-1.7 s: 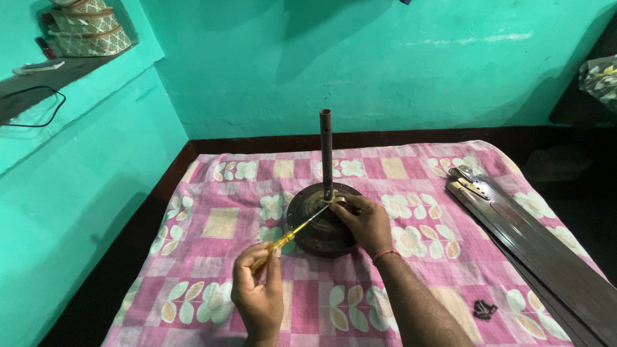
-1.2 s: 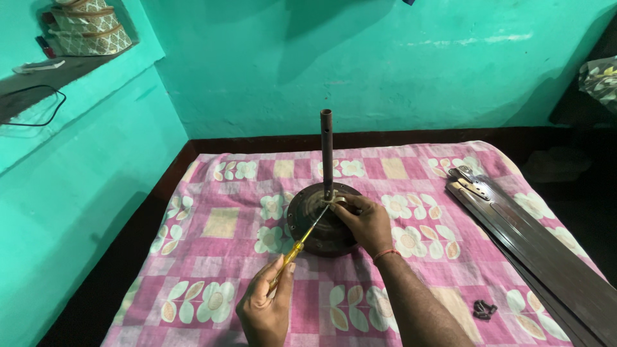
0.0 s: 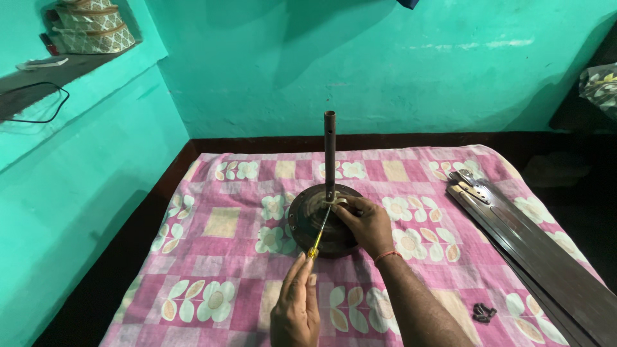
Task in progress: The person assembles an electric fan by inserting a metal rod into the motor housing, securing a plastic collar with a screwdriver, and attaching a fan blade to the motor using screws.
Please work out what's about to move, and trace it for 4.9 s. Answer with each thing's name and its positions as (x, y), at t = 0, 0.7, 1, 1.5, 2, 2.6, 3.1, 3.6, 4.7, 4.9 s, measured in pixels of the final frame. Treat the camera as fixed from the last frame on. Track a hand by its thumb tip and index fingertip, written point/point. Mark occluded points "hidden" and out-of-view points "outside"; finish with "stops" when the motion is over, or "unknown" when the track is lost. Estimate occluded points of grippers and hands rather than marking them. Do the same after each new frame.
left hand: (313, 280)/(308, 262) (322, 280)/(317, 254) (324, 278)/(317, 255) (320, 280)/(314, 254) (318, 285)/(314, 256) (321, 284)/(327, 264) (315, 280)/(303, 256) (317, 278)/(311, 256) (308, 263)/(305, 248) (320, 273)/(314, 250)

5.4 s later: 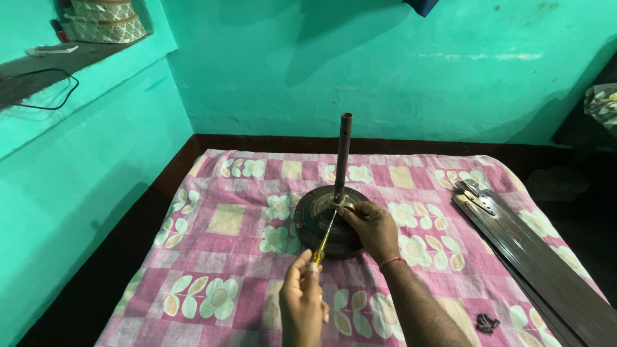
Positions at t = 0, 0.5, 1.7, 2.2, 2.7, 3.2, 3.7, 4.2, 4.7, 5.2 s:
left hand: (313, 271)/(311, 256) (326, 265)/(314, 252) (324, 263)/(314, 249) (318, 265)/(314, 247) (318, 261)/(309, 245) (319, 267)/(315, 249) (317, 262)/(313, 245) (322, 259)/(314, 246) (319, 258)/(310, 240) (321, 254)/(316, 243)

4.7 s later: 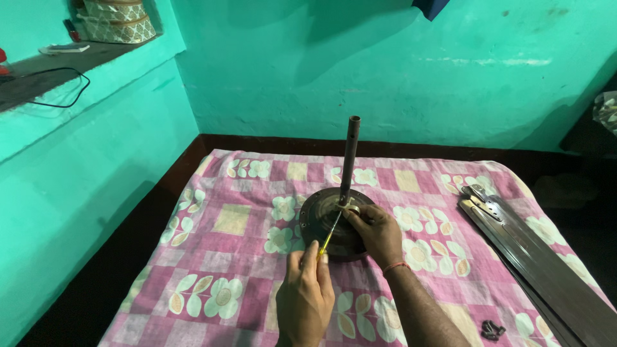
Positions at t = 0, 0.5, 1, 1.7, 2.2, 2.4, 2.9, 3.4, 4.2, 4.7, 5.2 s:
left hand: (323, 259)/(315, 241) (326, 255)/(320, 244) (326, 260)/(317, 246) (323, 261)/(321, 243) (326, 255)/(319, 244) (329, 258)/(323, 244) stops

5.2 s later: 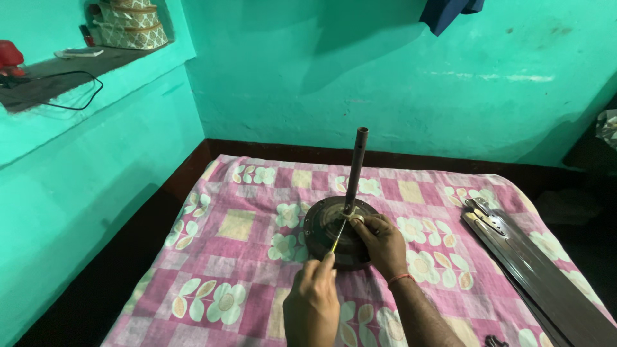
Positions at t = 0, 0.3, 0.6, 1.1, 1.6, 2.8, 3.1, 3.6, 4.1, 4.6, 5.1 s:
yellow-handled screwdriver: (335, 246) (333, 248) (334, 250) (333, 250) (335, 250) (334, 258) (314, 266) (326, 266) (329, 264) stops
left hand: (333, 271)/(329, 253) (333, 266)/(334, 252) (336, 270)/(322, 249) (334, 274)/(325, 254) (336, 271)/(326, 250) (335, 273)/(326, 254) (319, 287)/(305, 268) (322, 286)/(326, 272) (319, 275)/(331, 272) stops
right hand: (354, 223)/(356, 220) (354, 223)/(355, 220) (354, 223)/(356, 220) (353, 223)/(355, 219) (353, 223)/(355, 219) (351, 228)/(356, 222) (348, 224)/(359, 222) (351, 227)/(360, 220) (352, 225)/(358, 221) (351, 225)/(356, 217) (350, 227)/(357, 204)

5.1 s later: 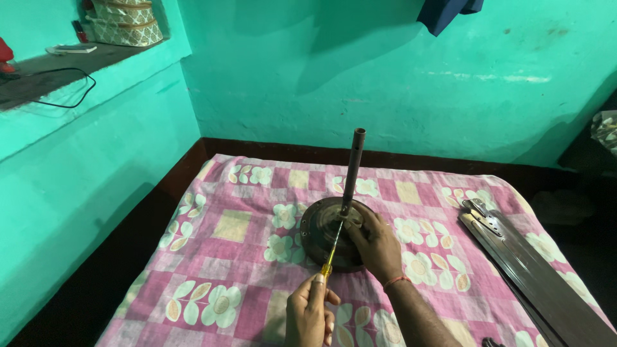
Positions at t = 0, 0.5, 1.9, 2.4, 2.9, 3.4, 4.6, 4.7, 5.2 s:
yellow-handled screwdriver: (328, 264) (327, 264) (328, 265) (330, 265) (328, 264) (331, 264) (330, 250) (327, 249) (321, 251)
left hand: (319, 278)/(332, 274) (318, 277)/(332, 272) (319, 280)/(333, 277) (321, 279)/(335, 276) (319, 279)/(332, 273) (329, 277)/(338, 274) (329, 255)/(328, 255) (319, 253)/(330, 265) (312, 259)/(321, 253)
right hand: (347, 229)/(354, 205) (347, 228)/(351, 205) (348, 226)/(357, 224) (348, 226)/(357, 224) (348, 226)/(359, 226) (347, 231)/(355, 209) (343, 229)/(347, 211) stops

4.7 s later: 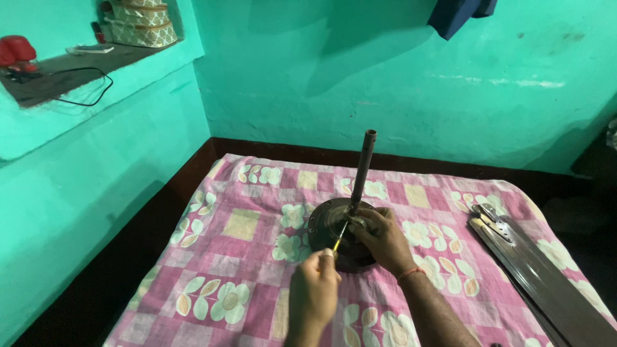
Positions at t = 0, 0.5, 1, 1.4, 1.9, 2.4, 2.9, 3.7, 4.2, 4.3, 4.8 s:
yellow-handled screwdriver: (335, 248) (329, 250) (329, 248) (327, 247) (327, 246) (325, 245) (326, 244) (291, 235) (295, 229) (295, 228) (305, 226)
left hand: (327, 251)/(337, 264) (321, 257)/(329, 252) (325, 254)/(327, 250) (324, 253)/(321, 246) (324, 249)/(326, 250) (321, 250)/(322, 252) (321, 248)/(326, 248) (290, 243)/(290, 233) (302, 241)/(293, 225) (302, 240)/(293, 225) (309, 235)/(301, 222)
right hand: (351, 228)/(356, 212) (351, 225)/(356, 212) (352, 224)/(354, 211) (354, 225)/(355, 210) (352, 224)/(356, 209) (353, 226)/(356, 212) (352, 226)/(354, 212) (355, 227)/(365, 206) (361, 234)/(385, 202) (367, 240)/(388, 209) (425, 258)/(425, 249)

